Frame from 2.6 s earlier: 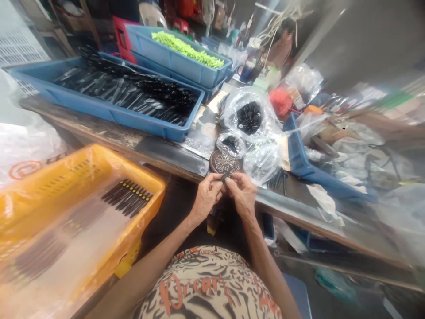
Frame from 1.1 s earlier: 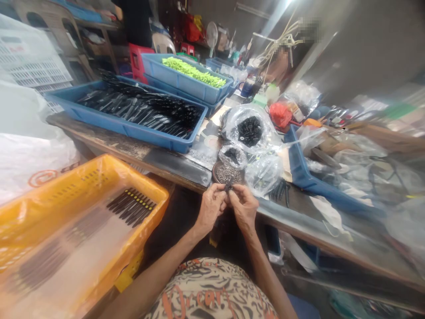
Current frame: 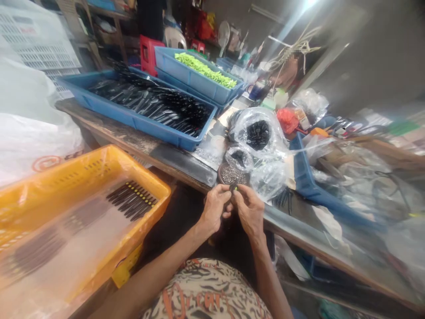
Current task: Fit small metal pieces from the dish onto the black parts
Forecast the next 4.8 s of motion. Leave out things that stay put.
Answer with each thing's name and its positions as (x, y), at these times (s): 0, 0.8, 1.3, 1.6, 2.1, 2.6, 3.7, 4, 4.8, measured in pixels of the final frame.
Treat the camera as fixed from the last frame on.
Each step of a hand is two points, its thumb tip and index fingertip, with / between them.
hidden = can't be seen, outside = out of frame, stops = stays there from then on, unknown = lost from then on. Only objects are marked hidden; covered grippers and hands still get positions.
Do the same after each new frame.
black plastic part with green tip: (232, 190) (228, 197) (227, 195) (228, 192) (229, 191) (230, 189) stops
right hand: (236, 191)/(236, 186) (231, 182)/(236, 191) (229, 180)/(237, 191) (231, 187)/(234, 193) (231, 189)/(235, 187) unknown

